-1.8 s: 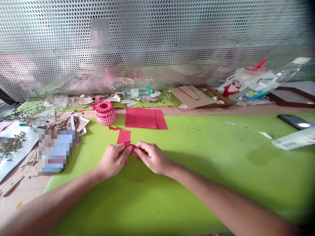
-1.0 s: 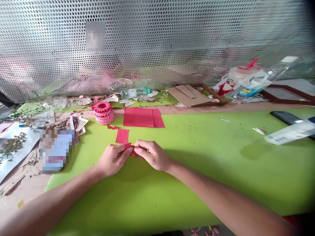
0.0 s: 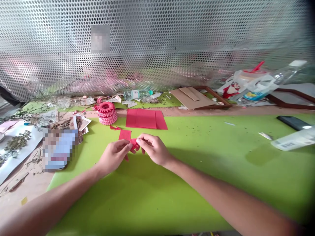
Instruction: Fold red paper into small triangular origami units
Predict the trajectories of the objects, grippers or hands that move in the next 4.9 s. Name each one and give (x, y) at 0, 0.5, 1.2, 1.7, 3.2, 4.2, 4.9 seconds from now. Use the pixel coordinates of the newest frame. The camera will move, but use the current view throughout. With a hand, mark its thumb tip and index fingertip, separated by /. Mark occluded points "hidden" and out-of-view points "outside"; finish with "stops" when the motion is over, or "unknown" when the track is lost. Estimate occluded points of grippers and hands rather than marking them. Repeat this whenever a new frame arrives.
left hand: (134, 144)/(134, 149) (131, 147)/(131, 152) (132, 145)/(129, 151) (132, 143)/(128, 151) (135, 147)/(130, 147) (135, 146)/(129, 155) (133, 144)/(127, 154)
right hand: (136, 140)/(136, 147) (135, 145)/(134, 150) (134, 149)/(135, 151) (133, 148)/(135, 150) (136, 147)/(138, 153) (133, 150)/(137, 155) (134, 149)/(136, 153)

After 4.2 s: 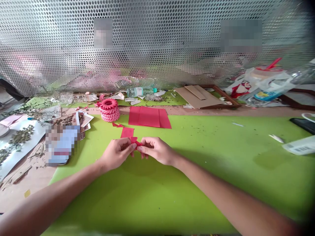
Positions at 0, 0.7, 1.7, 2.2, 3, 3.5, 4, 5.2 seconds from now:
right hand: (136, 148)/(139, 153) (137, 147)/(138, 151) (136, 146)/(141, 152) (137, 147)/(141, 152) (139, 143)/(139, 150) (140, 142)/(141, 145) stops

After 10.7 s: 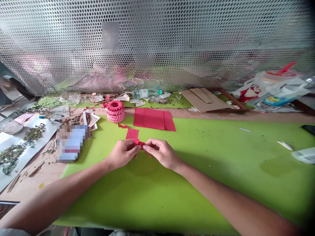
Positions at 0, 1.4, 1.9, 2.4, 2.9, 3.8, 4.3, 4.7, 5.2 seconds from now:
small folded red paper piece: (140, 144) (138, 145) (138, 145) (141, 145) (141, 143) (141, 151) (141, 147) stops
left hand: (141, 145)/(138, 153) (143, 145)/(139, 151) (143, 145)/(138, 151) (141, 145)/(137, 156) (140, 145)/(139, 147) (135, 148)/(144, 151) (142, 145)/(141, 151) stops
right hand: (143, 147)/(145, 152) (142, 147)/(144, 154) (142, 147)/(144, 154) (143, 145)/(144, 151) (144, 144)/(144, 142) (144, 146)/(142, 146) (144, 144)/(143, 143) (141, 148)/(142, 155) (141, 150)/(144, 155)

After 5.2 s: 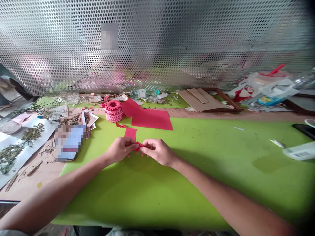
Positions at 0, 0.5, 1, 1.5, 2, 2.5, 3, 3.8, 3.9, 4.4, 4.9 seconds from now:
small folded red paper piece: (138, 147) (139, 148) (139, 148) (140, 150) (139, 148) (139, 147) (140, 145) (141, 147) (142, 148) (145, 146) (142, 143)
left hand: (140, 145)/(138, 150) (141, 146)/(138, 152) (140, 146)/(137, 151) (141, 148)/(138, 152) (140, 147)/(137, 152) (140, 146)/(137, 151) (141, 143)/(137, 149) (141, 146)/(135, 151) (141, 145)/(135, 152) (141, 148)/(140, 146) (142, 144)/(137, 140)

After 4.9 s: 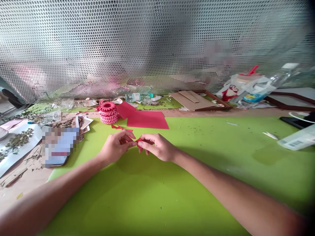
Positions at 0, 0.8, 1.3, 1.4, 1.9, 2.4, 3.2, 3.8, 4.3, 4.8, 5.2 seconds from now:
left hand: (138, 142)/(133, 140) (136, 150)/(134, 155) (136, 147)/(133, 145) (136, 146)/(133, 145) (133, 144)/(133, 143) (129, 145)/(130, 149) (130, 144)/(132, 137) (133, 144)/(134, 144) (135, 141)/(133, 147) (137, 142)/(135, 146) (138, 142)/(135, 149)
right hand: (138, 144)/(138, 149) (139, 147)/(141, 153) (136, 143)/(139, 150) (136, 143)/(139, 150) (136, 141)/(138, 151) (135, 146)/(139, 155) (136, 141)/(141, 149) (136, 144)/(144, 153) (136, 144)/(136, 145) (136, 144)/(139, 147) (137, 145)/(138, 147)

